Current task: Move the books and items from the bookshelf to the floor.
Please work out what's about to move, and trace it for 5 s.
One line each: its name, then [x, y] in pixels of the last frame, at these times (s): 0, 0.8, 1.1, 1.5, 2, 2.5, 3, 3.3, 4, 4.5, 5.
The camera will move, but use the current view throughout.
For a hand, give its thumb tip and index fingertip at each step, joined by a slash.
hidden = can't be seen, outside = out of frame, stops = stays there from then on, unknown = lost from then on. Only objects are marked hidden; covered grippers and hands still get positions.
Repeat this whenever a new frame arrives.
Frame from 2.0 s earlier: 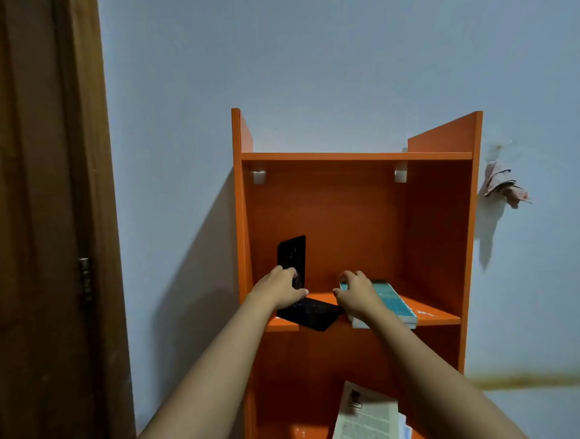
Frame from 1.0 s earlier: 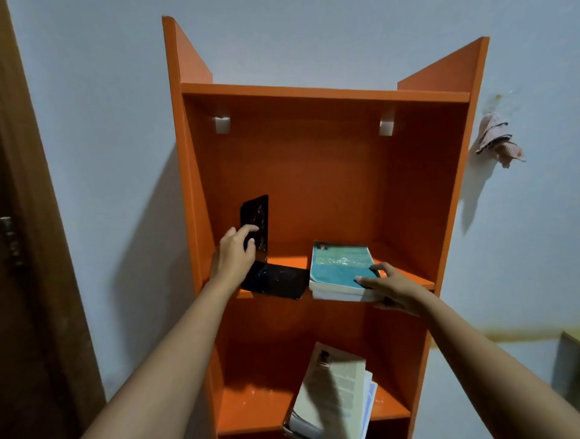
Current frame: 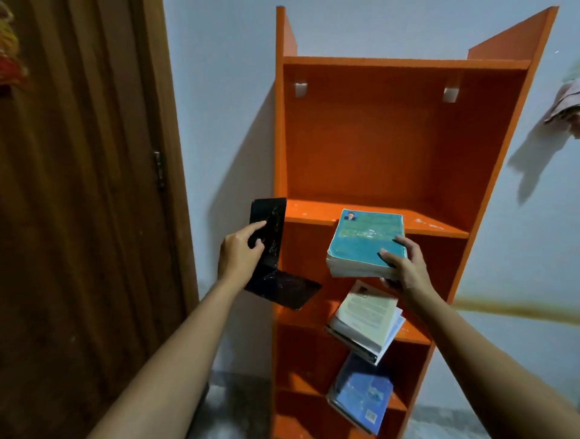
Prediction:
black metal bookend: [274, 260] outside outside outside outside outside outside outside stops
teal-covered book stack: [367, 242] [198, 420] outside outside outside outside outside outside outside stops
left hand: [257, 240]/[262, 219] outside/[113, 432] outside outside outside outside outside outside outside [146, 398]/[145, 399] [213, 339]/[212, 329]
right hand: [378, 253]/[391, 237] [216, 408]/[210, 388] outside outside outside outside outside outside outside [190, 367]/[187, 364] [252, 327]/[253, 317]

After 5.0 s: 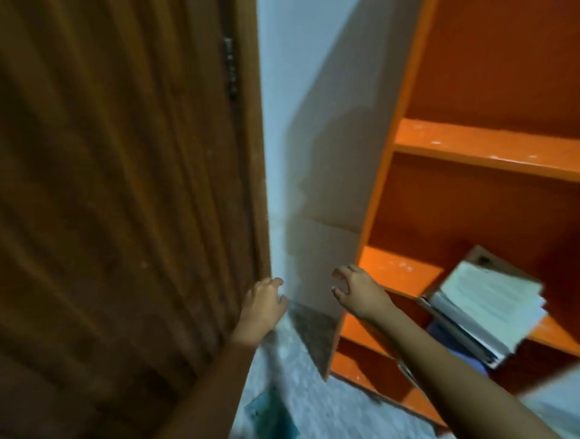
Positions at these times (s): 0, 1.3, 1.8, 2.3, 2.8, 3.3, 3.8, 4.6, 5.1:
cream-covered book stack: [485, 306] [478, 303] [492, 351] [361, 369] [300, 348] [293, 412] [285, 424] [283, 432] [287, 434]
blue-covered book stack: [453, 348] [448, 371] [433, 408] [302, 411] [240, 384] [246, 422] outside outside outside
left hand: [284, 291]/[283, 278] [432, 374]/[420, 368] [407, 385]/[391, 368] [281, 385]/[271, 365] [220, 386]/[208, 377] [226, 422]/[214, 416] outside/[218, 438] outside outside
right hand: [332, 288]/[333, 274] [497, 317]/[527, 314] [501, 369]/[525, 355] [379, 370]/[393, 354] [311, 346]/[325, 330] [305, 406]/[302, 389] [289, 415]/[288, 398] [289, 429]/[286, 408] [289, 421]/[287, 408]

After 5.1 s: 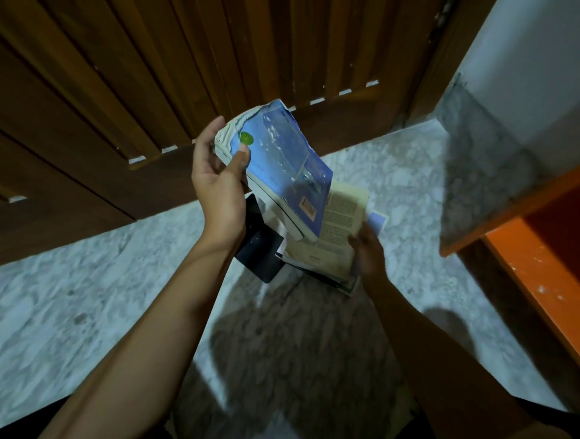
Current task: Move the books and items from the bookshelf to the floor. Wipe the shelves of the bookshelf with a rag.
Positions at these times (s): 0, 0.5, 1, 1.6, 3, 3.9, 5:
cream-covered book stack: [333, 235] [319, 261] [319, 261] [319, 261] hidden hidden hidden
blue-covered book stack: [279, 168] [332, 199] [334, 219] [330, 214] hidden hidden hidden
left hand: [247, 154]/[227, 129] [292, 196]/[267, 173] [302, 251]/[292, 236] [297, 247]/[289, 236] unknown
right hand: [348, 237]/[357, 224] [363, 221]/[363, 208] [363, 232]/[374, 207] [363, 234]/[369, 219] unknown

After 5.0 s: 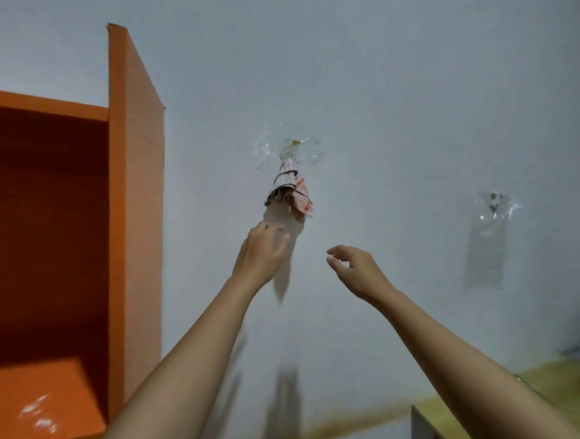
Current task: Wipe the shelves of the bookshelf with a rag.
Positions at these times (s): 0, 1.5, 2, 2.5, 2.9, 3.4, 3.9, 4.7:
pink checked rag: [289, 190] [301, 184] [327, 250] [292, 370] outside outside outside outside
left hand: [286, 235]/[282, 228] [287, 154]/[290, 150] [308, 216]/[304, 211] [279, 328]/[286, 319] [26, 421]/[45, 397] unknown
right hand: [329, 257]/[326, 254] [298, 162]/[297, 157] [317, 223]/[313, 221] [295, 325]/[288, 319] [78, 404]/[62, 409] outside outside outside

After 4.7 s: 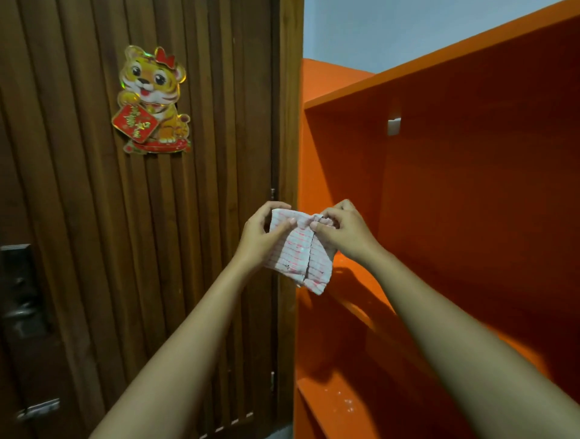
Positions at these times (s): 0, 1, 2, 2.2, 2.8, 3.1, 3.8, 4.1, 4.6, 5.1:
pink checked rag: [303, 249] [435, 262] [504, 352] [496, 355] [512, 371] [470, 362] [330, 280] [379, 278] [378, 272] [355, 256]
left hand: [295, 219]/[290, 210] [429, 233]/[435, 222] [494, 338]/[503, 338] [482, 338]/[492, 340] [402, 292]/[406, 297] [382, 290]/[387, 293] [306, 219]/[311, 219] [289, 213]/[290, 200] [294, 214]/[293, 194] [296, 215]/[296, 197]
right hand: [311, 223]/[316, 225] [459, 236]/[461, 230] [533, 344]/[551, 353] [507, 327]/[523, 330] [510, 359]/[539, 356] [474, 351]/[500, 349] [327, 272]/[339, 278] [378, 267]/[391, 268] [380, 262]/[383, 258] [355, 251]/[348, 246]

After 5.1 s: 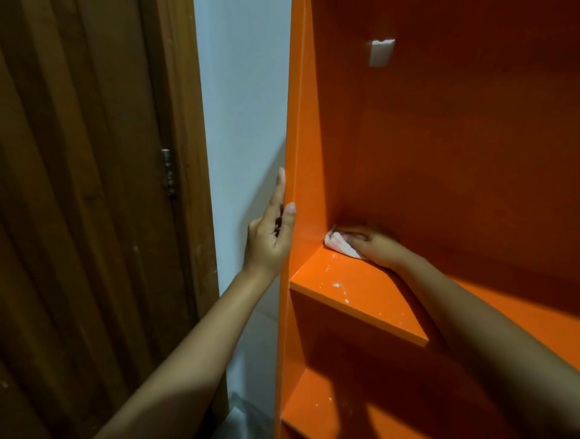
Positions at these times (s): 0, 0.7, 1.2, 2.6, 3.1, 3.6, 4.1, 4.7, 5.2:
pink checked rag: [343, 243] [316, 280] [481, 341] [316, 371] [387, 430] [335, 389] [303, 411] outside outside
left hand: [291, 207]/[274, 170] [293, 226]/[282, 186] [293, 229]/[281, 189] [285, 299]/[279, 261] [285, 347]/[275, 316] [286, 358]/[274, 333] [283, 354]/[272, 323] [285, 369]/[272, 338] [284, 368]/[275, 340]
right hand: [343, 236]/[330, 231] [319, 272]/[307, 262] [491, 332]/[498, 320] [322, 362]/[322, 348] [396, 435]/[401, 426] [340, 385]/[335, 377] [304, 403]/[294, 400] outside outside/[369, 432]

